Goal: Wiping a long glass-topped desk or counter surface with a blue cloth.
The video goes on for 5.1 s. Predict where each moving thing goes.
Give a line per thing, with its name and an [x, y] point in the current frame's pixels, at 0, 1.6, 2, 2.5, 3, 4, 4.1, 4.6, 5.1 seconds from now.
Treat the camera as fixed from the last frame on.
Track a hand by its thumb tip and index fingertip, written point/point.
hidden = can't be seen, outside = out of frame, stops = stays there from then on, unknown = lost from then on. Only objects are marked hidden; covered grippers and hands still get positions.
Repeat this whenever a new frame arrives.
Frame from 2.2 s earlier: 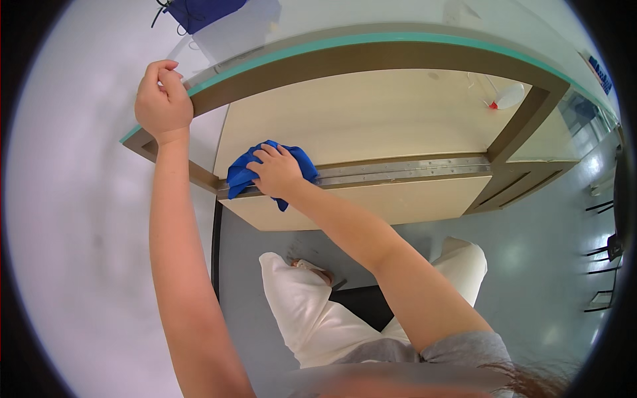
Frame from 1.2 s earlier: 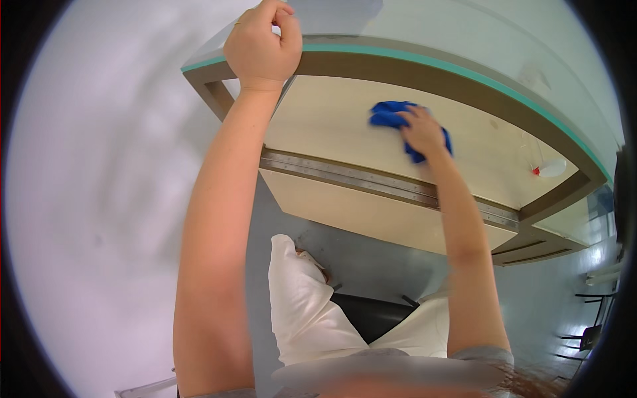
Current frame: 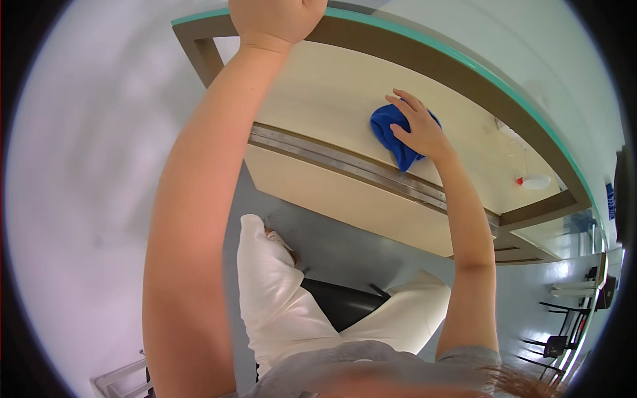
blue cloth: [401, 133] [475, 155] [475, 159] [388, 137] [471, 138] [462, 128] [454, 123] [296, 92] [404, 143]
right hand: [388, 135]/[385, 104] [456, 143]/[464, 132] [460, 142]/[473, 137] [365, 136]/[369, 118] [457, 98]/[473, 99] [445, 113]/[457, 106] [438, 99]/[451, 92] [269, 97]/[265, 87] [392, 150]/[389, 133]

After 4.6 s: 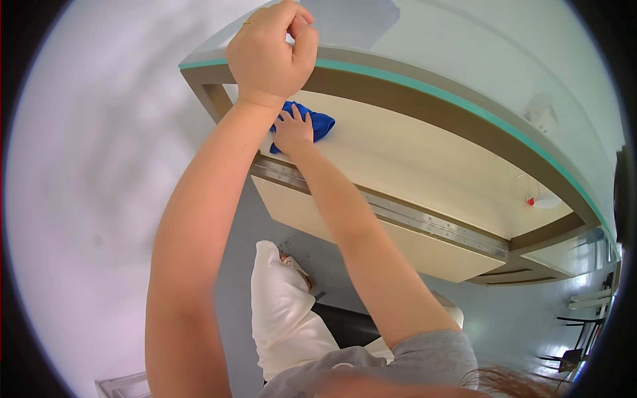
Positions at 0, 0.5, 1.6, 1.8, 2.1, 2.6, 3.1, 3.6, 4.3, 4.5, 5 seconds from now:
blue cloth: [302, 124] [409, 171] [454, 179] [505, 203] [458, 172] [476, 191] [527, 202] [451, 170] [501, 174] [426, 140] [457, 160]
left hand: [295, 22]/[305, 25] [290, 14]/[287, 25] [286, 11]/[284, 18] [289, 5]/[289, 16] [287, 10]/[286, 19] [282, 11]/[284, 21] [265, 16]/[278, 14] [268, 17]/[278, 19] [263, 19]/[278, 23] stops
right hand: [276, 131]/[272, 121] [397, 180]/[393, 163] [434, 173]/[444, 159] [494, 188]/[506, 183] [433, 157]/[449, 150] [458, 180]/[469, 171] [521, 190]/[532, 194] [429, 163]/[441, 153] [490, 136]/[504, 134] [406, 130]/[411, 120] [436, 155]/[444, 144]

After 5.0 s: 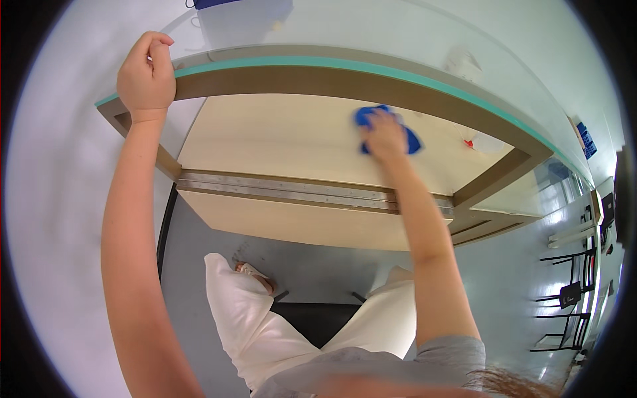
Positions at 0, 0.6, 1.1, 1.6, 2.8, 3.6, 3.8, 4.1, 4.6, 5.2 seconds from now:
blue cloth: [385, 130] [324, 115] [336, 125] [425, 155] [400, 167] [440, 163] [403, 153] [317, 113] [216, 139] [235, 124]
left hand: [155, 44]/[168, 45] [156, 44]/[170, 44] [165, 41]/[172, 47] [166, 39]/[177, 42] [157, 41]/[170, 41] [160, 42]/[171, 43] [162, 36]/[176, 34] [160, 41]/[174, 41] stops
right hand: [362, 131]/[368, 118] [298, 111]/[305, 99] [313, 131]/[319, 116] [403, 147]/[416, 135] [373, 156]/[397, 145] [425, 148]/[444, 147] [375, 141]/[395, 131] [291, 110]/[304, 99] [198, 158]/[195, 147] [211, 135]/[214, 122]

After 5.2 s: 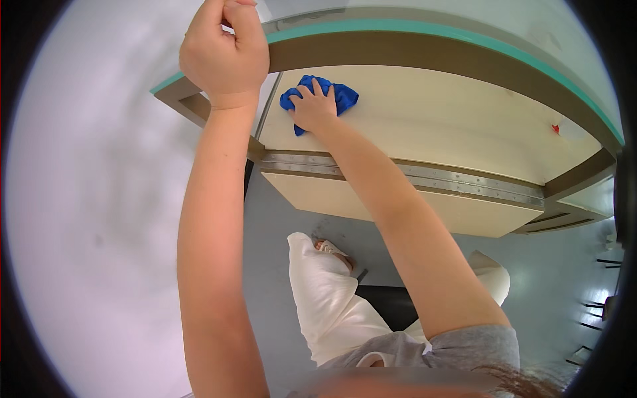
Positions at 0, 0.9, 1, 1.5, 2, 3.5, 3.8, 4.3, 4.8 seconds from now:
blue cloth: [317, 99] [508, 141] [513, 144] [452, 156] [463, 200] hidden hidden hidden hidden
left hand: [231, 7]/[252, 5] [235, 2]/[250, 2] [239, 4]/[252, 5] [222, 15]/[235, 14] [201, 20]/[210, 17] [224, 28]/[232, 22] [226, 25]/[232, 19] outside [588, 83]/[579, 55]
right hand: [293, 112]/[293, 98] [480, 132]/[487, 119] [491, 132]/[500, 122] [424, 161]/[428, 141] [449, 217]/[455, 195] [601, 100]/[595, 88] unknown

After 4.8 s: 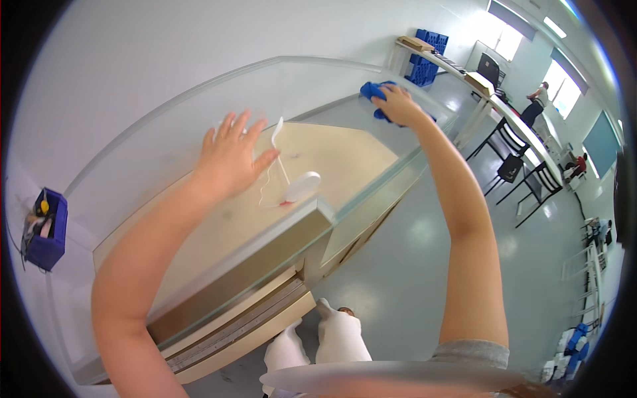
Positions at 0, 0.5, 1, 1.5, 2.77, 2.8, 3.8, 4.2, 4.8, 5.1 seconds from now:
blue cloth: [390, 101] [396, 142] [404, 115] [388, 143] [371, 100] [358, 101] [389, 91] [400, 121] [383, 99] [406, 102]
left hand: [272, 153]/[257, 123] [278, 175]/[264, 145] [254, 183]/[241, 154] [239, 171]/[220, 149] [217, 117]/[211, 119] [215, 119]/[210, 121] [217, 124]/[211, 124] [211, 124]/[207, 125] [205, 128]/[200, 127] [208, 126]/[202, 126]
right hand: [374, 104]/[375, 91] [379, 148]/[378, 134] [381, 112]/[384, 101] [379, 158]/[370, 138] [365, 104]/[367, 92] [351, 111]/[350, 97] [379, 96]/[378, 86] [393, 133]/[384, 118] [375, 108]/[370, 96] [397, 109]/[394, 97]

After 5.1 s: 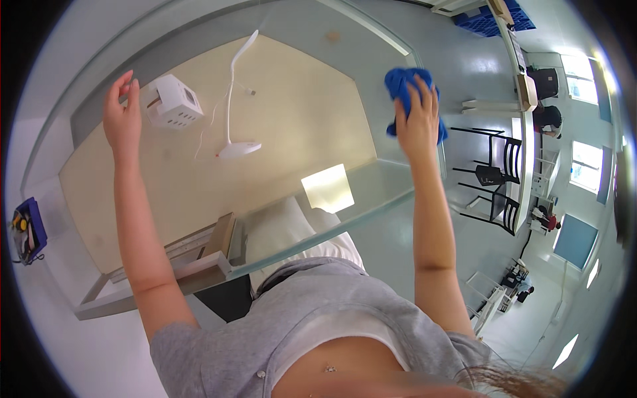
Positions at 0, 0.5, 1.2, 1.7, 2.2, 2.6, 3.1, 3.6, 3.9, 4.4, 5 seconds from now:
blue cloth: [414, 102] [412, 136] [427, 160] [295, 172] [294, 119] [376, 138] [272, 191] [334, 167] [374, 154] [353, 146] [404, 142]
left hand: [135, 80]/[131, 73] [135, 77]/[132, 70] [133, 72]/[131, 65] [134, 71]/[134, 65] [136, 69]/[135, 64] [138, 70]/[138, 65] [137, 70]/[137, 64] [137, 66]/[137, 61] [136, 69]/[136, 63] [142, 68]/[142, 63] [145, 67]/[145, 64]
right hand: [397, 102]/[405, 84] [401, 134]/[410, 117] [409, 163]/[422, 147] [276, 201]/[270, 175] [256, 148]/[264, 116] [349, 150]/[353, 131] [271, 217]/[255, 200] [310, 188]/[313, 165] [352, 169]/[358, 149] [322, 155]/[331, 132] [378, 137]/[393, 125]

